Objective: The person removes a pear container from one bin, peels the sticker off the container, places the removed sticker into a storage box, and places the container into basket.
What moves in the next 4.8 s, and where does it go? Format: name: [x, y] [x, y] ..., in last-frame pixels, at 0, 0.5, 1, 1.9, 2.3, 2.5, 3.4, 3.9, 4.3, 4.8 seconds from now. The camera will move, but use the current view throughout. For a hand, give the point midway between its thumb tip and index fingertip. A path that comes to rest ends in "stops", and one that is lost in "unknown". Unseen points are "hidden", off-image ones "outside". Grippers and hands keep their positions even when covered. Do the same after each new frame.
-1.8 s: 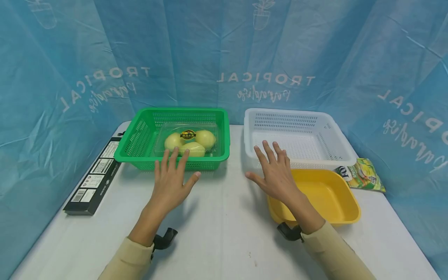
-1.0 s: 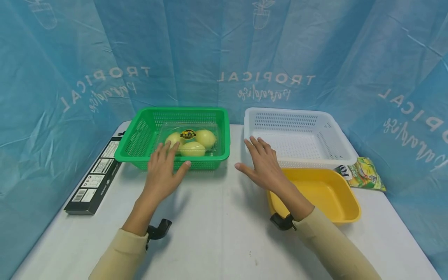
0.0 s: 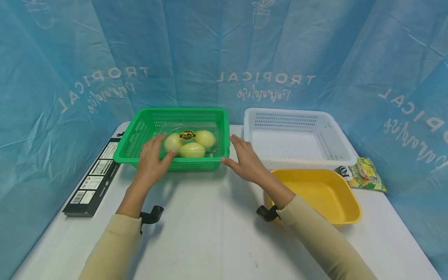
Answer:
left hand: [167, 141] [164, 138] [160, 135] [158, 135] [158, 137] [158, 137] [160, 138] [161, 138] [160, 138] [161, 132]

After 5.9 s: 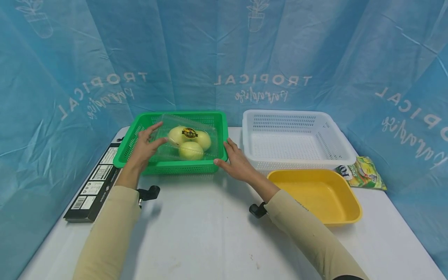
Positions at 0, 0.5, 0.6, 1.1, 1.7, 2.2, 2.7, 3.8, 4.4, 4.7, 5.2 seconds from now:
clear plastic clamshell container of pears: [187, 139] [187, 139] [187, 139] [185, 140] [183, 134] [178, 128] [174, 132] [181, 188] [188, 211] [192, 213] [198, 212]
black and gold fruit label sticker: [190, 133] [190, 133] [190, 133] [188, 134] [185, 126] [179, 119] [174, 121] [182, 176] [188, 199] [191, 202] [196, 202]
left hand: [160, 130] [160, 129] [160, 130] [156, 131] [151, 125] [141, 122] [130, 126] [132, 185] [140, 208] [147, 209] [155, 208]

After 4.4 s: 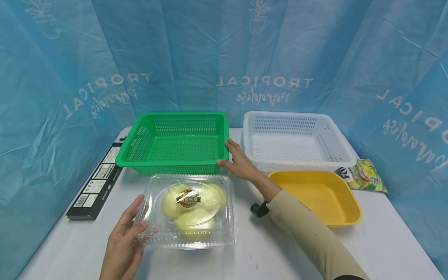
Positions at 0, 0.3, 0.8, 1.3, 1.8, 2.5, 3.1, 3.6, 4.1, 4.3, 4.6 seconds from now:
clear plastic clamshell container of pears: [189, 210] [193, 212] [198, 212] [207, 211] [215, 211] [217, 211] [217, 210] [220, 210] stops
black and gold fruit label sticker: [188, 198] [192, 201] [197, 201] [205, 201] [213, 201] [215, 199] [215, 199] [215, 199] [218, 198] stops
left hand: [142, 206] [149, 208] [156, 206] [168, 207] [177, 207] [181, 206] [181, 205] [183, 204] stops
right hand: [217, 151] [217, 151] [217, 151] [218, 151] [219, 153] [220, 154] [216, 163] [209, 188] [208, 194] stops

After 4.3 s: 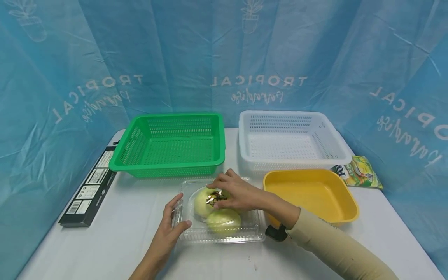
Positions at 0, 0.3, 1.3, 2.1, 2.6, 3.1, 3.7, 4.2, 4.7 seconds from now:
black and gold fruit label sticker: [216, 199] [216, 199] [217, 199] [216, 199] [216, 199] [215, 200] [219, 194] [240, 185] [264, 181]
right hand: [206, 197] [206, 199] [207, 203] [207, 200] [210, 202] [212, 199] [216, 194] [237, 184] [260, 180]

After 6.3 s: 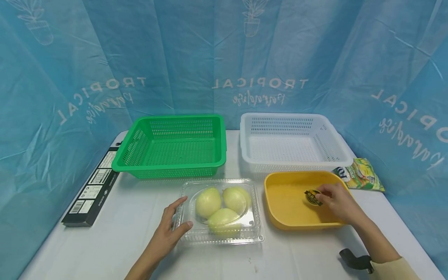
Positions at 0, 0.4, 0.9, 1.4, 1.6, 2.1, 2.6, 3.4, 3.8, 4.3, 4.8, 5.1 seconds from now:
right hand: [308, 195] [307, 200] [306, 203] [304, 200] [305, 198] [308, 190] [322, 179] [337, 156] [336, 153] [334, 152] stops

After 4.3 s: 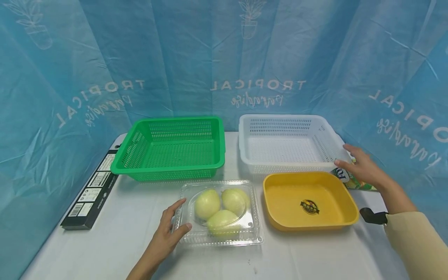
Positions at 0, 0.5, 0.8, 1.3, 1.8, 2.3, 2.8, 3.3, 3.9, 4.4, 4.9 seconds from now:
clear plastic clamshell container of pears: [220, 212] [219, 213] [219, 212] [219, 213] [218, 213] [217, 214] [215, 213] [212, 210] [223, 188] [240, 166] [251, 152]
left hand: [184, 209] [185, 208] [185, 208] [184, 209] [183, 209] [181, 210] [178, 208] [175, 205] [180, 184] [199, 161] [213, 146]

